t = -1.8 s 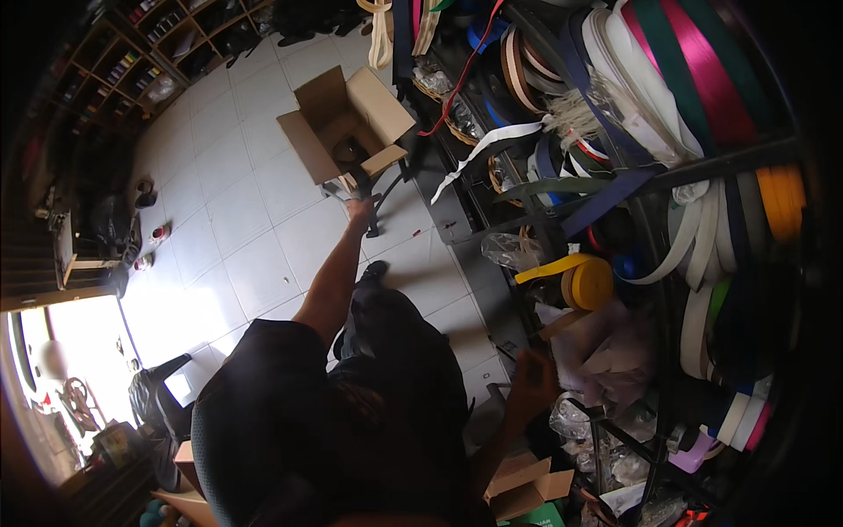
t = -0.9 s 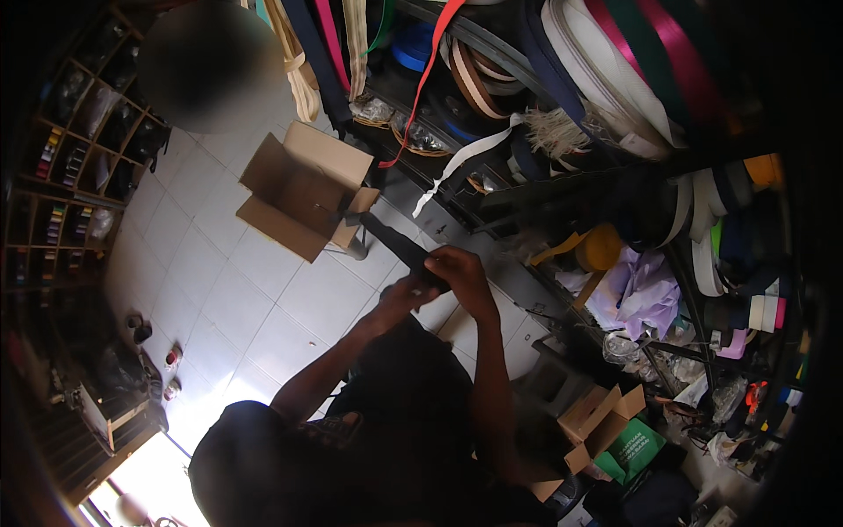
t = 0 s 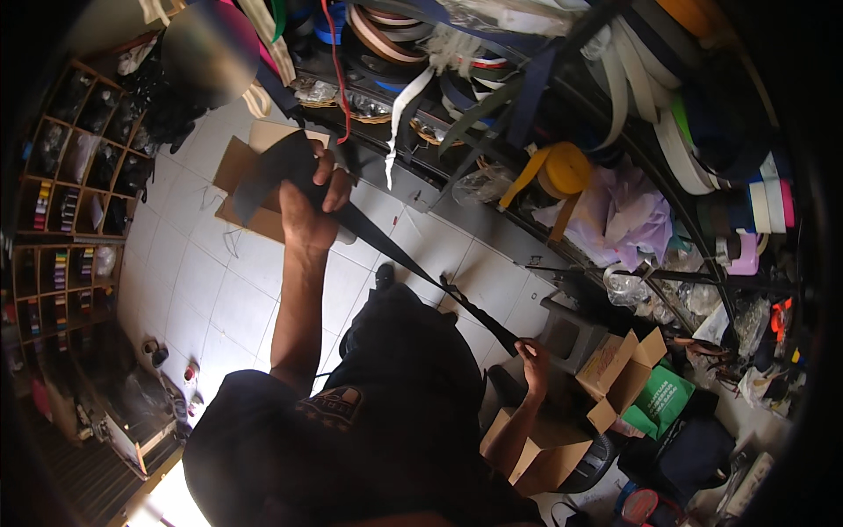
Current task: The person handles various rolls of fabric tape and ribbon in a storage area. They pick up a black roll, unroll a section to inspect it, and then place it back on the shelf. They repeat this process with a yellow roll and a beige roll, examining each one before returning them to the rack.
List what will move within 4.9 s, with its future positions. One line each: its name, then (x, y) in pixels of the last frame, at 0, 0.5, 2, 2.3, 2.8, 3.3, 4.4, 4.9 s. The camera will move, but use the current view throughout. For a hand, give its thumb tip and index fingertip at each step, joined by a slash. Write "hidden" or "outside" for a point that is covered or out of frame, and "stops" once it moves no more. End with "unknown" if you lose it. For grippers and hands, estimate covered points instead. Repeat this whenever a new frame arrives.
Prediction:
black webbing strap: (373, 236) (440, 286) (526, 293) (524, 301) (528, 305) (541, 322) (516, 311) (531, 307)
left hand: (283, 165)/(317, 157) (346, 188)/(390, 194) (522, 282)/(531, 277) (518, 291)/(519, 281) (520, 297)/(522, 293) (537, 321)/(539, 311) (523, 299)/(508, 316) (528, 318)/(541, 291)
right hand: (517, 342)/(518, 343) (524, 357)/(531, 350) (526, 298)/(547, 274) (527, 299)/(538, 273) (531, 315)/(541, 297) (541, 327)/(551, 309) (514, 321)/(529, 299) (537, 306)/(533, 304)

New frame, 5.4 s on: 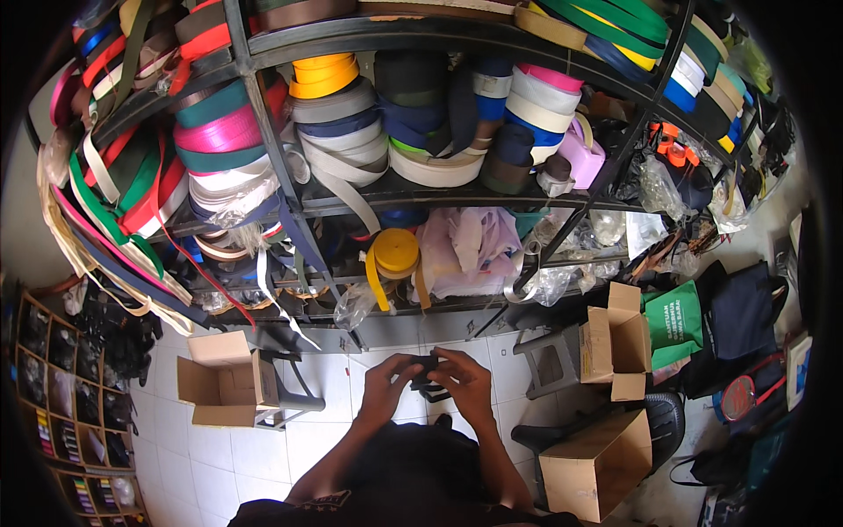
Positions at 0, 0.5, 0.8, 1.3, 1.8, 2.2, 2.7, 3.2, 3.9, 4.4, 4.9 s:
black webbing strap: (425, 369) (425, 370) (431, 384) (432, 387) (428, 389) (409, 392) (398, 390) (404, 393) (409, 392) (402, 390) (370, 391)
left hand: (420, 369)/(418, 360) (422, 379)/(420, 371) (424, 386)/(421, 383) (420, 381)/(425, 386) (417, 384)/(425, 383) (415, 391)/(417, 388) (408, 395)/(399, 381) (403, 392)/(407, 381) (406, 392)/(405, 380) (405, 390)/(399, 375) (376, 392)/(369, 379)
right hand: (431, 375)/(436, 353) (424, 386)/(434, 354) (424, 396)/(425, 366) (425, 402)/(430, 367) (421, 404)/(426, 365) (404, 403)/(399, 366) (399, 406)/(394, 370) (400, 405)/(406, 380) (405, 405)/(402, 381) (403, 404)/(395, 379) (371, 408)/(360, 381)

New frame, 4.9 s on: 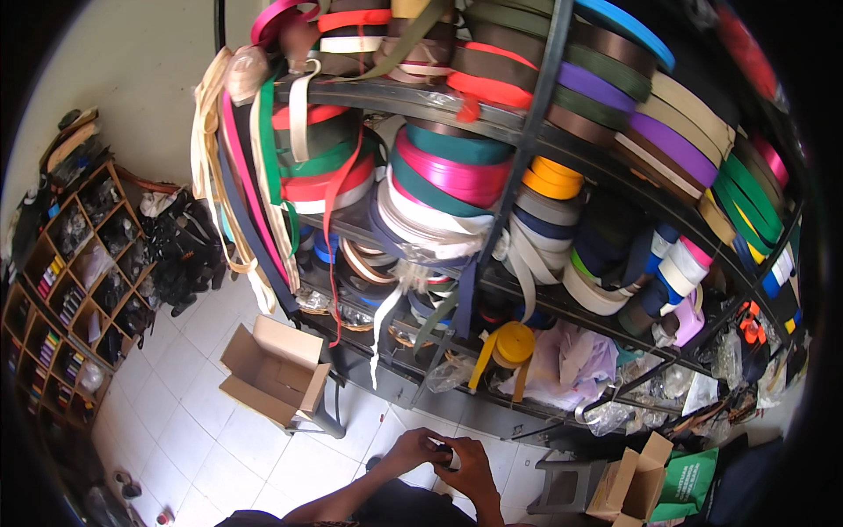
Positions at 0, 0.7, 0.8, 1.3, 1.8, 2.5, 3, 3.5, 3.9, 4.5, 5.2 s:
black webbing strap: (441, 452) (397, 429) (399, 427) (437, 432) (492, 438) (517, 457) (524, 463) (527, 458) (526, 464) (523, 481) (535, 468)
left hand: (446, 455)/(440, 441) (397, 418)/(405, 412) (401, 420)/(406, 409) (446, 427)/(444, 411) (498, 447)/(487, 433) (517, 449)/(512, 442) (521, 454)/(520, 446) (535, 463)/(529, 447) (532, 463)/(523, 453) (530, 481)/(528, 472) (532, 465)/(534, 458)
right hand: (437, 467)/(442, 441) (390, 438)/(395, 407) (391, 435)/(397, 403) (430, 438)/(446, 409) (488, 451)/(505, 421) (512, 468)/(530, 436) (517, 471)/(538, 440) (522, 472)/(544, 447) (522, 474)/(555, 445) (524, 485)/(530, 476) (534, 476)/(544, 457)

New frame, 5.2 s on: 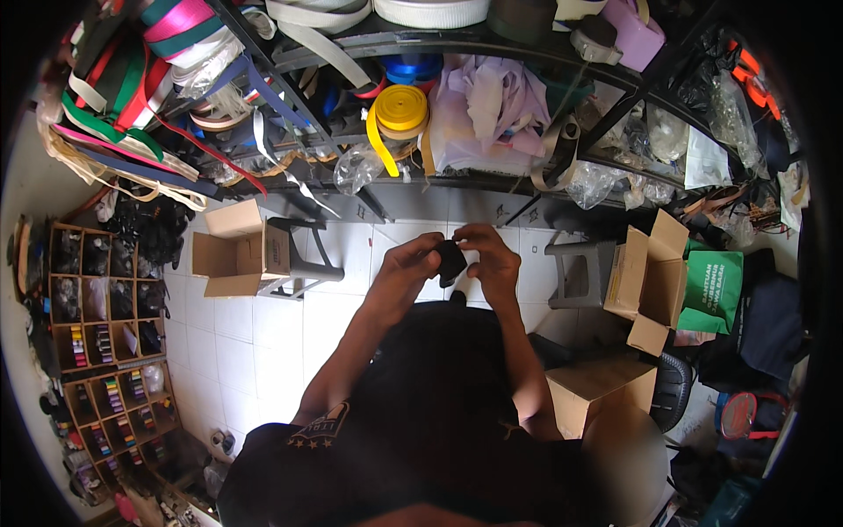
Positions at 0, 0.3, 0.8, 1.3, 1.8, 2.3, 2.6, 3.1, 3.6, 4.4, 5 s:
black webbing strap: (449, 261) (450, 250) (451, 245) (452, 230) (454, 223) (460, 230) (455, 234) (460, 231) (451, 226) (454, 235) (450, 218)
left hand: (436, 257)/(445, 246) (438, 246)/(444, 238) (442, 254)/(442, 241) (443, 245)/(432, 220) (441, 239)/(432, 210) (447, 243)/(446, 222) (450, 240)/(447, 218) (453, 246)/(454, 212) (448, 244)/(442, 204) (451, 256)/(446, 208) (445, 234)/(428, 189)
right hand: (456, 272)/(460, 243) (444, 264)/(453, 234) (446, 265)/(454, 230) (459, 242)/(471, 217) (459, 238)/(475, 208) (465, 245)/(480, 216) (458, 253)/(471, 220) (466, 247)/(474, 213) (458, 248)/(467, 209) (457, 257)/(471, 214) (457, 240)/(475, 202)

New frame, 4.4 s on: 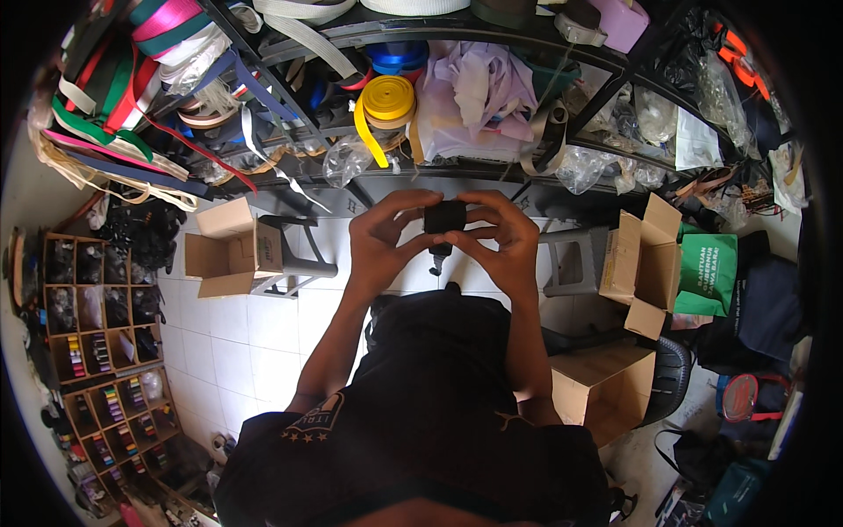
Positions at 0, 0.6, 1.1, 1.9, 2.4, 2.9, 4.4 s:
black webbing strap: (444, 217) (439, 200) (439, 203) (436, 228) (440, 223) (463, 206) (311, 200)
left hand: (442, 239)/(435, 191) (435, 217)/(416, 173) (432, 220)/(413, 174) (434, 250)/(432, 215) (435, 237)/(432, 202) (454, 217)/(455, 179) (305, 218)/(296, 188)
right hand: (448, 239)/(461, 195) (447, 222)/(464, 183) (445, 232)/(463, 190) (443, 243)/(449, 206) (442, 242)/(457, 199) (463, 227)/(478, 195) (311, 219)/(328, 184)

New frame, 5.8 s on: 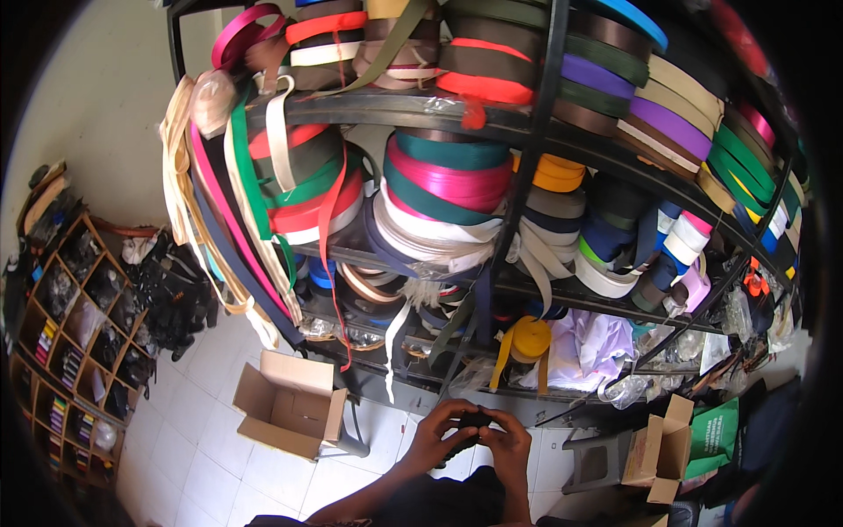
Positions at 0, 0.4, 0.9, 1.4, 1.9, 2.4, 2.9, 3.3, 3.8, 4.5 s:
black webbing strap: (473, 422) (512, 423) (564, 439) (589, 439) (564, 435) (554, 429) (571, 431) (568, 438) (576, 445) (581, 450)
left hand: (473, 433)/(475, 410) (508, 436)/(505, 405) (560, 448)/(560, 429) (581, 448)/(581, 429) (562, 449)/(562, 422) (553, 438)/(549, 416) (564, 445)/(563, 417) (560, 451)/(559, 422) (572, 458)/(573, 431) (579, 462)/(581, 434)
right hand: (480, 430)/(486, 413) (516, 435)/(524, 413) (566, 450)/(574, 432) (589, 450)/(599, 433) (563, 448)/(571, 426) (558, 446)/(571, 421) (574, 443)/(581, 421) (573, 450)/(580, 428) (581, 455)/(586, 434) (583, 459)/(588, 438)

